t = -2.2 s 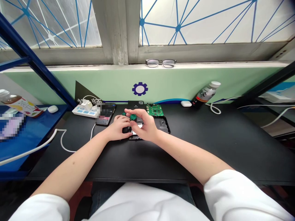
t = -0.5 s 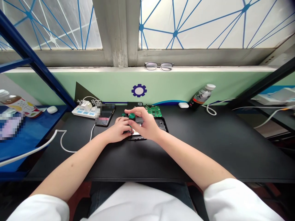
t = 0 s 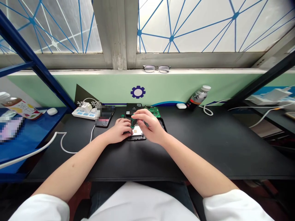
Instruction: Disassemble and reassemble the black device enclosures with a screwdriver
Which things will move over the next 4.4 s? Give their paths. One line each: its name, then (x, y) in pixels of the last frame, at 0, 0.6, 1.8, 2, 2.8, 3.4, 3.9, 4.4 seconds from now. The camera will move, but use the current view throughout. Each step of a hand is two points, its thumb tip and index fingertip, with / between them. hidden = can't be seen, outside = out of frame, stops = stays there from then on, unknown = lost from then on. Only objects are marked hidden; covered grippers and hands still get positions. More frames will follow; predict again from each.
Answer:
green and black screwdriver: (133, 123) (148, 117) (150, 119) (150, 119) (150, 119) (150, 119) (149, 119) (147, 116)
left hand: (131, 134)/(132, 136) (130, 127)/(130, 128) (134, 135)/(134, 129) (133, 136)/(135, 129) (133, 135)/(135, 129) (133, 135)/(135, 130) (134, 136)/(136, 127) (134, 136)/(136, 127)
right hand: (139, 121)/(132, 119) (148, 119)/(152, 110) (150, 118)/(154, 112) (150, 118)/(155, 111) (149, 118)/(154, 111) (150, 116)/(155, 110) (148, 117)/(153, 111) (143, 117)/(146, 111)

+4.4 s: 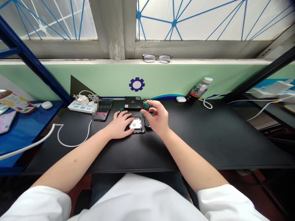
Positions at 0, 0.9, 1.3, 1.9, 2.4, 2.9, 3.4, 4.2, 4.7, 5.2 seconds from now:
right hand: (142, 110)/(145, 103) (148, 111)/(141, 108) (145, 111)/(145, 105) (154, 111)/(145, 107) (151, 111)/(147, 103) (146, 113)/(153, 109) (156, 111)/(147, 106) (155, 111)/(147, 107) (151, 113)/(149, 104) (144, 115)/(150, 107)

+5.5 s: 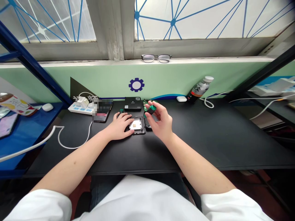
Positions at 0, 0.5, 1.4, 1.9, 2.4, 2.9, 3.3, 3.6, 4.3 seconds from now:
green and black screwdriver: (148, 112) (148, 112) (149, 113) (148, 113) (147, 112) (174, 104) (173, 108) (171, 109) (170, 108)
left hand: (133, 130)/(134, 121) (133, 130)/(135, 121) (133, 128)/(134, 118) (126, 117)/(129, 117) (123, 114)/(128, 111) (125, 119)/(129, 117) (130, 128)/(132, 122) (131, 131)/(133, 121) (131, 128)/(131, 118)
right hand: (147, 114)/(151, 103) (147, 114)/(150, 104) (148, 115)/(155, 105) (147, 115)/(155, 107) (146, 115)/(153, 106) (167, 99)/(175, 92) (169, 110)/(173, 107) (168, 110)/(172, 108) (167, 106)/(170, 104)

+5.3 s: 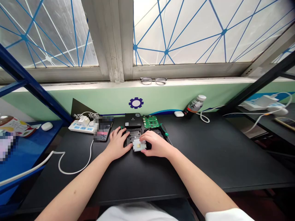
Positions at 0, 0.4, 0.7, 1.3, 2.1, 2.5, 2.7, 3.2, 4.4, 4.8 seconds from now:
square metal plate: (139, 145) (138, 154) (136, 155) (149, 172) (163, 168) stops
flat black enclosure cover: (134, 135) (134, 137) (134, 137) (134, 140) (138, 162) (137, 165) stops
deep black enclosure shell: (156, 132) (156, 132) (156, 132) (156, 132) (154, 138) (144, 138) (143, 138) (142, 138) (139, 137) (139, 137)
green circuit board: (151, 122) (151, 122) (151, 122) (151, 122) (151, 122) (151, 122) (151, 122) (149, 122) (137, 136) (137, 136)
left hand: (130, 143)/(130, 133) (130, 143)/(130, 132) (131, 142)/(130, 132) (129, 146)/(129, 138) (129, 170)/(130, 160) (132, 147)/(135, 142) (132, 147)/(135, 143) (132, 146)/(134, 141) stops
right hand: (143, 150)/(140, 143) (141, 159)/(139, 153) (141, 158)/(139, 155) (155, 175)/(154, 171) (164, 149)/(158, 147) (144, 149)/(141, 148) (150, 132)/(143, 132) (152, 127)/(152, 128) (139, 140)/(139, 142) (139, 140)/(139, 141)

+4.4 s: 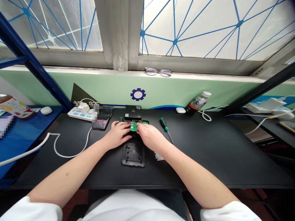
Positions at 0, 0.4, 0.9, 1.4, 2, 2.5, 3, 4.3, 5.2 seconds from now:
flat black enclosure cover: (133, 153) (133, 153) (133, 153) (133, 153) (133, 153) (133, 153) (133, 153) (133, 155) (135, 141)
deep black enclosure shell: (138, 130) (138, 129) (138, 129) (138, 128) (138, 129) (138, 129) (138, 129) (135, 115) (135, 114)
green circuit board: (136, 126) (136, 127) (138, 126) (137, 126) (137, 127) (137, 127) (137, 127) (135, 113) (135, 113)
left hand: (130, 136)/(133, 131) (130, 136)/(133, 132) (129, 135)/(131, 132) (129, 135)/(131, 130) (129, 134)/(131, 132) (129, 135)/(131, 132) (129, 135)/(131, 132) (132, 145)/(132, 140) (129, 149)/(132, 137)
right hand: (138, 131)/(137, 133) (138, 131)/(137, 132) (138, 134)/(137, 134) (137, 134)/(136, 136) (136, 134)/(136, 137) (140, 137)/(137, 137) (141, 136)/(137, 137) (138, 121)/(137, 120) (159, 154)/(157, 143)

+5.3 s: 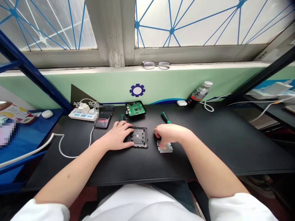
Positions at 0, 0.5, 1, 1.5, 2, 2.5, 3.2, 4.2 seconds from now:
square metal plate: (165, 147) (155, 135) (155, 137) (153, 125) (139, 131) (140, 131) stops
left hand: (132, 143)/(135, 132) (135, 137)/(133, 126) (134, 138)/(133, 128) (136, 139)/(134, 129) (136, 139)/(133, 125) (135, 138)/(134, 127) (134, 138)/(135, 127) (122, 128)/(127, 117)
right hand: (162, 146)/(161, 140) (160, 145)/(160, 135) (163, 143)/(158, 134) (154, 123)/(153, 120) (141, 128)/(140, 127) (143, 128)/(141, 128) (143, 129)/(143, 130) (158, 113)/(163, 112)

